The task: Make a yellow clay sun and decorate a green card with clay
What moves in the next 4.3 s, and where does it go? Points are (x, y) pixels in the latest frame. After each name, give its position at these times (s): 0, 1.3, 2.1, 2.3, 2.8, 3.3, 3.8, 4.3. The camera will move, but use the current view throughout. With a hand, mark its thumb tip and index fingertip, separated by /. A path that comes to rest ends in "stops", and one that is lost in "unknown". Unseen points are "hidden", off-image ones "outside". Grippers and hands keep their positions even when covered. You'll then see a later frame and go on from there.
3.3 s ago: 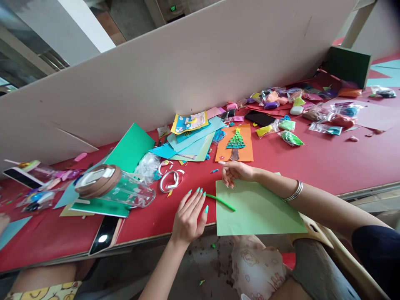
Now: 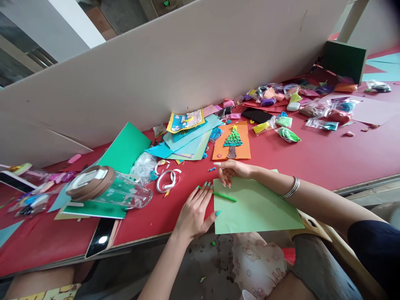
rolled green clay strip: (219, 195) (218, 192) (220, 190) (220, 189) (217, 194) (219, 191) (220, 189) (221, 184)
left hand: (217, 211)/(215, 189) (219, 220)/(216, 192) (224, 220)/(222, 192) (227, 216)/(221, 186) (229, 224)/(230, 200) (236, 222)/(234, 196) (244, 226)/(238, 194) (254, 228)/(242, 190)

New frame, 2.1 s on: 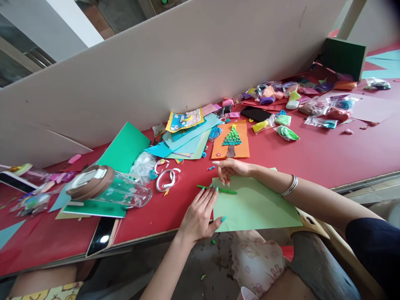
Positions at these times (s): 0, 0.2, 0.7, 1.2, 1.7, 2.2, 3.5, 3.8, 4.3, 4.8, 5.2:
rolled green clay strip: (218, 189) (219, 188) (215, 193) (218, 190) (218, 188) (219, 183) (223, 193) (216, 186) (216, 196) (231, 199) (220, 187)
light green card sheet: (253, 203) (253, 203) (253, 203) (253, 203) (253, 203) (253, 203) (254, 207) (255, 206) (255, 206) (257, 205) (241, 197)
left hand: (222, 219)/(220, 191) (225, 215)/(219, 185) (227, 223)/(228, 199) (234, 221)/(232, 195) (242, 225)/(237, 192) (252, 226)/(240, 189) (209, 195)/(214, 190) (206, 192)/(207, 189) (214, 203)/(217, 196) (222, 209)/(226, 203) (208, 197)/(210, 187)
right hand: (212, 163)/(223, 181) (213, 162)/(222, 180) (212, 163)/(223, 181) (213, 161)/(223, 179) (213, 160)/(223, 177) (213, 159)/(223, 177) (212, 164)/(220, 175) (220, 186)/(211, 178) (228, 185)/(223, 183) (237, 194)/(228, 188) (228, 184)/(223, 180)

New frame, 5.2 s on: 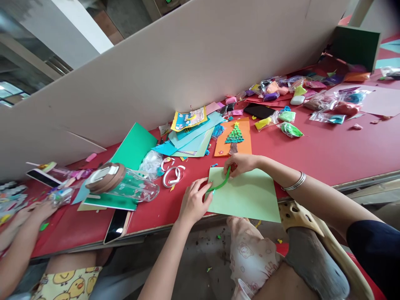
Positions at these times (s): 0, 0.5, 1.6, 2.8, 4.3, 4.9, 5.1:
left hand: (210, 193)/(213, 184) (204, 190)/(207, 188) (208, 193)/(214, 188) (214, 189)/(219, 188) (203, 194)/(209, 190) (221, 193)/(223, 175) (222, 193)/(225, 176)
right hand: (230, 180)/(225, 176) (230, 176)/(228, 173) (242, 168)/(232, 172) (238, 169)/(230, 174) (237, 169)/(231, 172) (236, 167)/(230, 170) (234, 167)/(229, 169)

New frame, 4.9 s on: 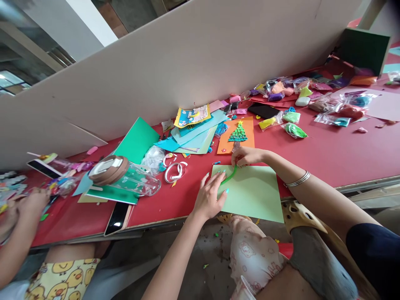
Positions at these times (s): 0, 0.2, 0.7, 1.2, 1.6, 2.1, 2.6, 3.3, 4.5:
left hand: (223, 190)/(226, 173) (224, 190)/(228, 173) (218, 199)/(212, 175) (224, 197)/(215, 176) (221, 196)/(214, 176) stops
right hand: (238, 165)/(233, 168) (236, 165)/(231, 167) (226, 159)/(235, 158) (242, 164)/(232, 157) (248, 180)/(236, 172) (248, 180)/(238, 172) (246, 180)/(237, 174) (247, 182)/(235, 174) (247, 186)/(235, 179)

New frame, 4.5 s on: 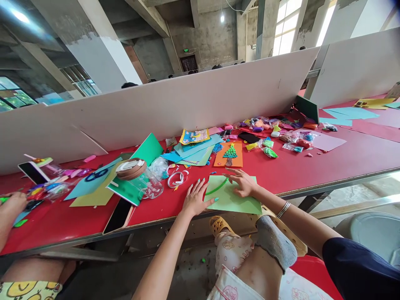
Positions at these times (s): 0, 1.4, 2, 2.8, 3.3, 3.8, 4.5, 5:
left hand: (213, 198)/(209, 183) (206, 195)/(208, 191) (208, 195)/(208, 189) (215, 188)/(218, 185) (218, 189)/(219, 184) (218, 190)/(220, 185) (217, 190)/(218, 181) (218, 190)/(218, 182)
right hand: (236, 189)/(227, 184) (234, 188)/(226, 181) (225, 189)/(220, 179) (230, 187)/(224, 176) (232, 186)/(225, 176) (233, 186)/(225, 176) (227, 188)/(222, 181) (228, 189)/(221, 180)

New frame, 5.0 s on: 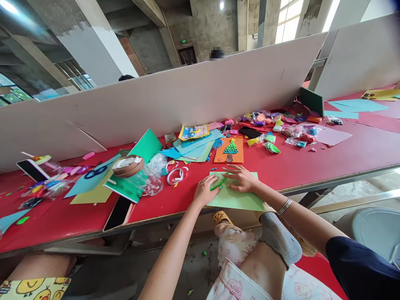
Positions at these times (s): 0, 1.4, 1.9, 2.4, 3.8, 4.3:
left hand: (218, 186)/(219, 178) (226, 191)/(225, 177) (227, 191)/(226, 180) (225, 190)/(225, 181) (219, 192)/(219, 185) (218, 194)/(217, 187)

